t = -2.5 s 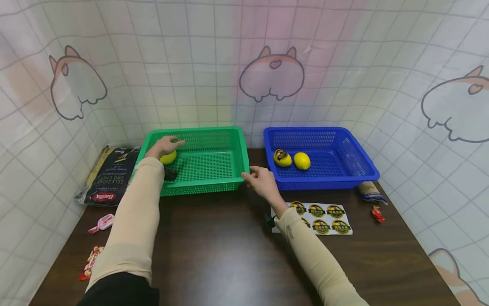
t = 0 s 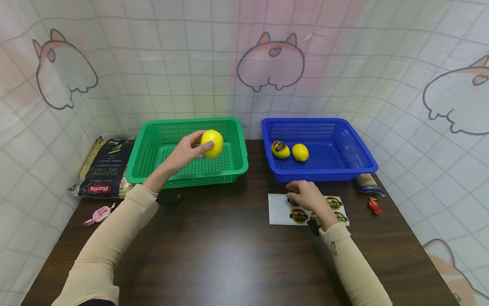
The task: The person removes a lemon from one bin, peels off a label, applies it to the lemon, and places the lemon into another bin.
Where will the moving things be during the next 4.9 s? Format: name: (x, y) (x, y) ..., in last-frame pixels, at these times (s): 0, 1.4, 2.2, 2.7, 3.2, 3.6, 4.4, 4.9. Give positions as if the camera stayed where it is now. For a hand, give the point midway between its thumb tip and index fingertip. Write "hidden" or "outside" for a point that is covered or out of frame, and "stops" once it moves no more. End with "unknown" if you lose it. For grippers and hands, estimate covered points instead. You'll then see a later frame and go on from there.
yellow lemon: (212, 144) (248, 201) (251, 202) (250, 201) (247, 202) (246, 201) (249, 199) (250, 200)
round black and gold sticker: (293, 200) (293, 197) (257, 200) (255, 200) (253, 203) (250, 201) stops
left hand: (215, 140) (248, 192) (250, 194) (250, 192) (250, 196) (249, 196) (248, 191) (248, 191)
right hand: (284, 189) (291, 193) (257, 192) (255, 192) stops

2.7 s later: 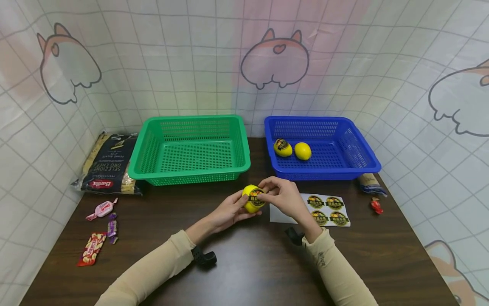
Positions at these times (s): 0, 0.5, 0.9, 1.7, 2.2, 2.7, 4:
yellow lemon: (252, 199) (249, 201) (248, 200) (251, 197) (252, 198) (257, 202) (313, 125)
round black and gold sticker: (257, 198) (255, 201) (252, 200) (252, 196) (253, 197) (260, 204) (314, 124)
left hand: (252, 190) (252, 194) (251, 194) (249, 189) (250, 190) (253, 195) (264, 179)
right hand: (257, 190) (253, 193) (252, 192) (252, 189) (254, 190) (254, 195) (309, 117)

